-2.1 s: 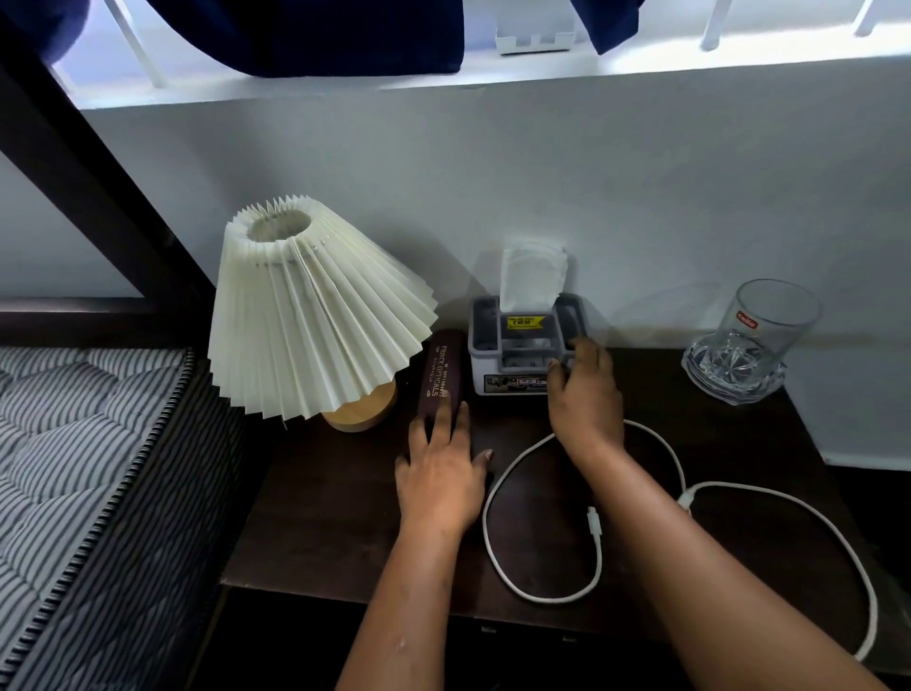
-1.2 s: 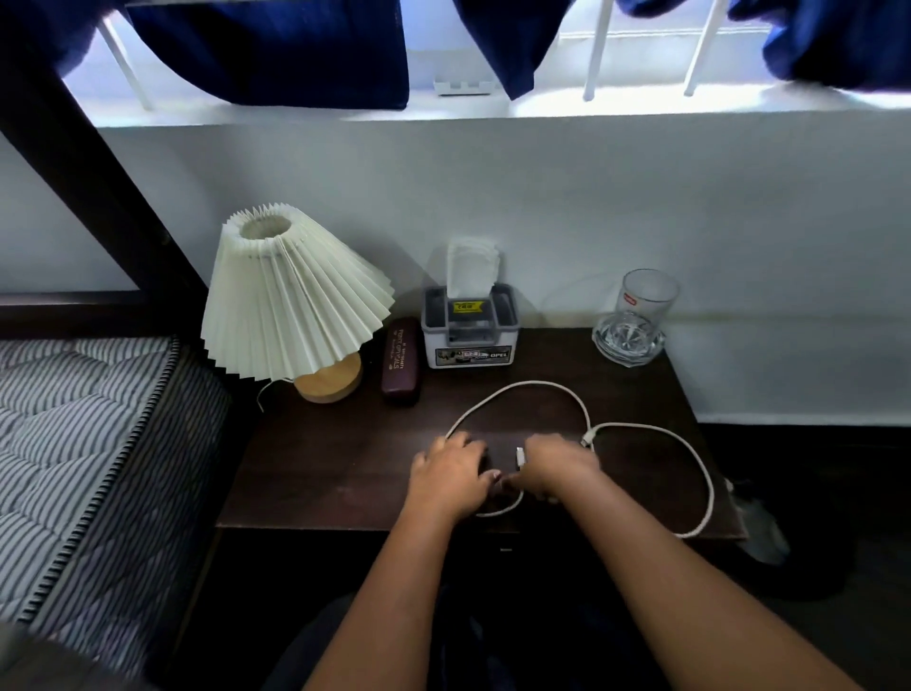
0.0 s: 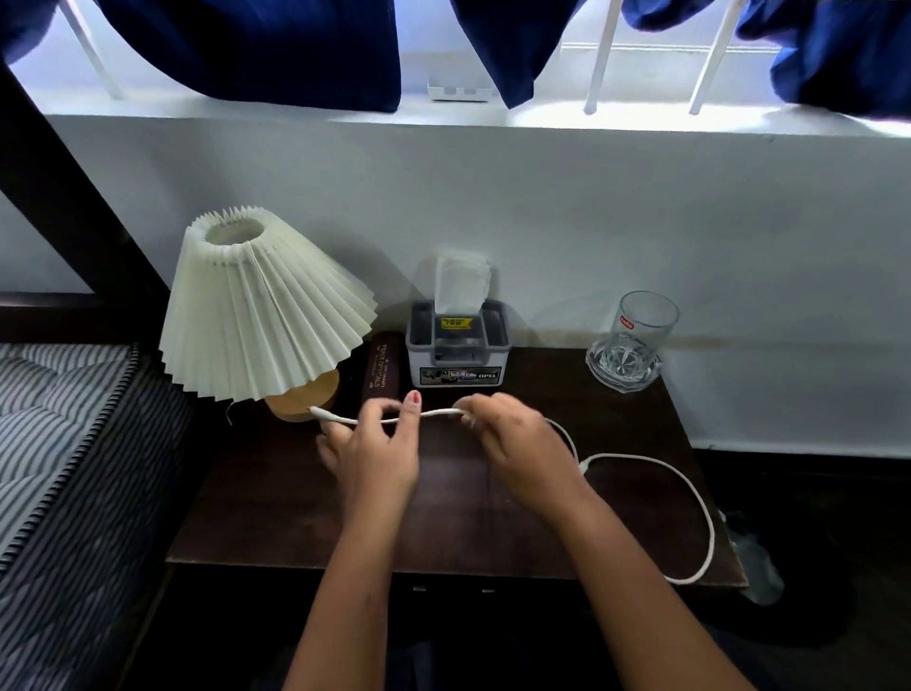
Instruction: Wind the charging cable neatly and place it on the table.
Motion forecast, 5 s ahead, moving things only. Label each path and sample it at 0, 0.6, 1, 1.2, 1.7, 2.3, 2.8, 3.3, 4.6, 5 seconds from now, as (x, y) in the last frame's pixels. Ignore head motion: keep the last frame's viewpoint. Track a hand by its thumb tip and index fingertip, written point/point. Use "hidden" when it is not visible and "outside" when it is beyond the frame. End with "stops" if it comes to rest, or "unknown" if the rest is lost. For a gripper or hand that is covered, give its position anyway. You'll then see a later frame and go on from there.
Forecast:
white charging cable: (572, 449) (546, 441) (458, 446) (495, 419) (482, 398) (449, 462) (515, 463) (472, 416) (506, 443) (495, 426)
left hand: (411, 396)/(401, 404) (418, 372)/(439, 350) (386, 398)/(384, 360) (453, 439)/(469, 437) (482, 382)/(519, 352) (412, 376)/(372, 323) (514, 461)/(537, 465) (450, 377)/(495, 359) (505, 432)/(535, 459) (482, 395)/(532, 412)
right hand: (466, 417)/(449, 406) (464, 465)/(449, 451) (467, 450)/(468, 455) (523, 392)/(516, 387) (497, 439)/(495, 440) (462, 470)/(458, 471) (581, 375)/(564, 375) (482, 429)/(484, 437) (513, 392)/(516, 397) (503, 409)/(505, 413)

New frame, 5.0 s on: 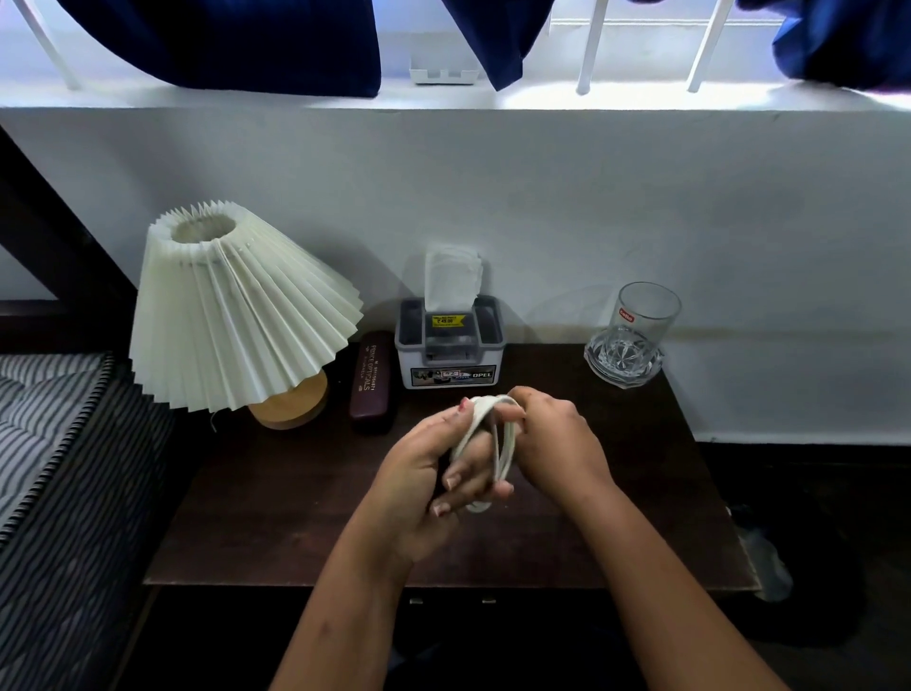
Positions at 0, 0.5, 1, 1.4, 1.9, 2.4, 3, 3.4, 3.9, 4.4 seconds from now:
white charging cable: (488, 435) (342, 405) (425, 466) (446, 464) (439, 455) (441, 444) (458, 430) (464, 421) (473, 414) (462, 411)
left hand: (475, 398)/(529, 415) (340, 380)/(347, 353) (438, 431)/(451, 447) (440, 409)/(459, 442) (427, 383)/(422, 446) (404, 373)/(430, 418) (413, 374)/(445, 410) (450, 382)/(474, 402) (457, 381)/(474, 412) (441, 386)/(459, 400)
right hand: (499, 411)/(501, 415) (432, 459)/(426, 465) (444, 433)/(436, 426) (449, 414)/(438, 406) (437, 436)/(421, 416) (446, 424)/(435, 395) (452, 396)/(441, 382) (479, 362)/(462, 352) (509, 355)/(488, 355) (486, 372)/(483, 372)

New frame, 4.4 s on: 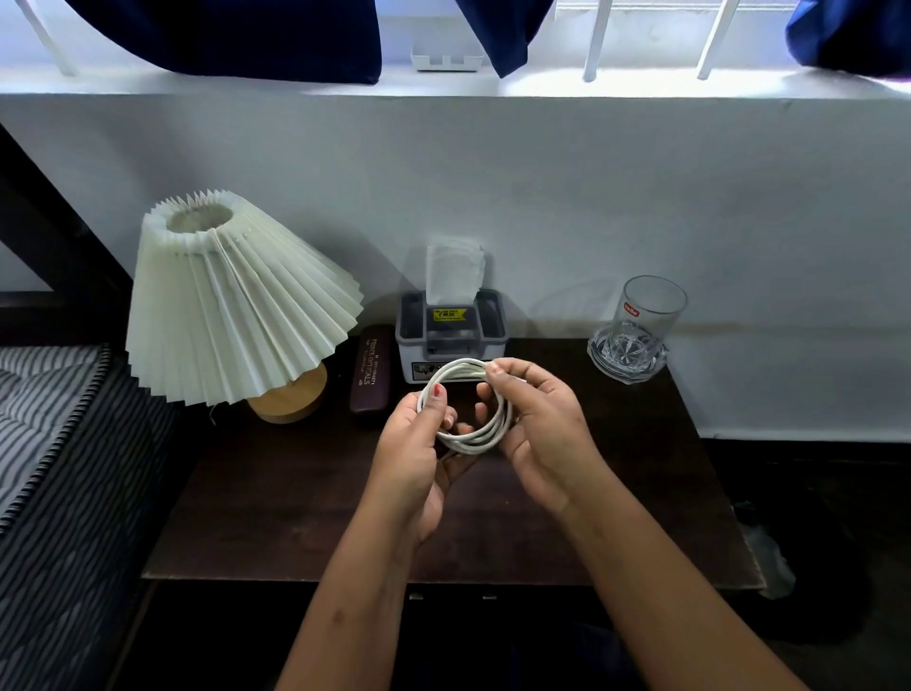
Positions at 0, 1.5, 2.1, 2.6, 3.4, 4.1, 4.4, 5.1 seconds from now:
white charging cable: (464, 406) (475, 415) (493, 406) (547, 394) (547, 380) (549, 376) (552, 362) (553, 358)
left hand: (443, 381)/(461, 395) (442, 407)/(457, 390) (464, 406)/(460, 393) (536, 419)/(523, 388) (539, 430)/(530, 378) (532, 419)/(527, 367) (531, 412)/(524, 363) (428, 355)/(415, 325)
right hand: (488, 367)/(486, 366) (499, 392)/(505, 373) (516, 402)/(515, 377) (561, 398)/(562, 374) (543, 429)/(539, 381) (544, 438)/(535, 396) (538, 416)/(536, 376) (486, 380)/(506, 323)

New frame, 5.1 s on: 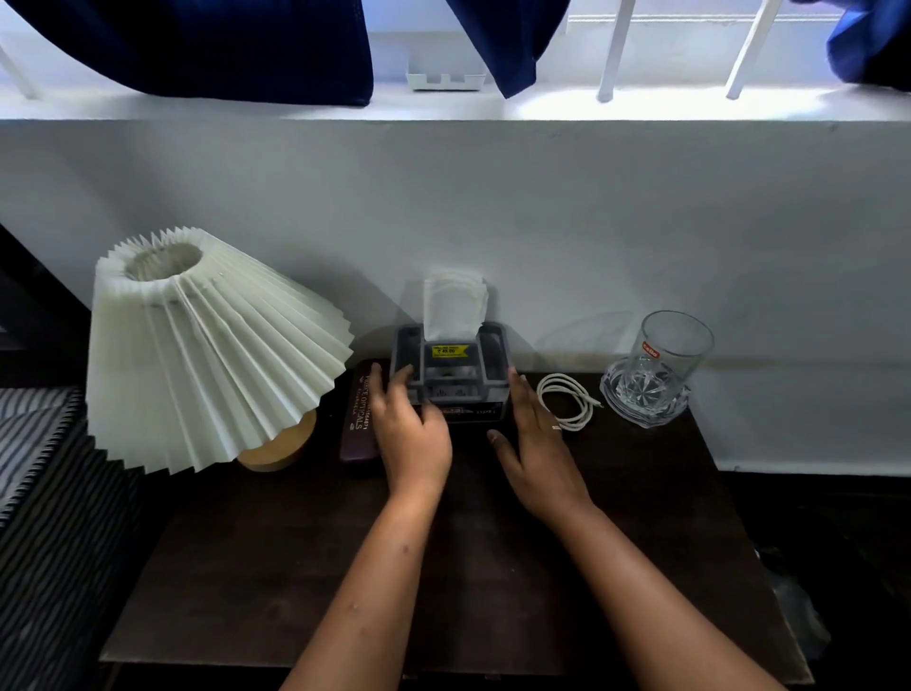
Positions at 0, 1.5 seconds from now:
left hand: (425, 400)/(411, 366) (377, 446)/(380, 384)
right hand: (489, 427)/(512, 365) (473, 436)/(466, 386)

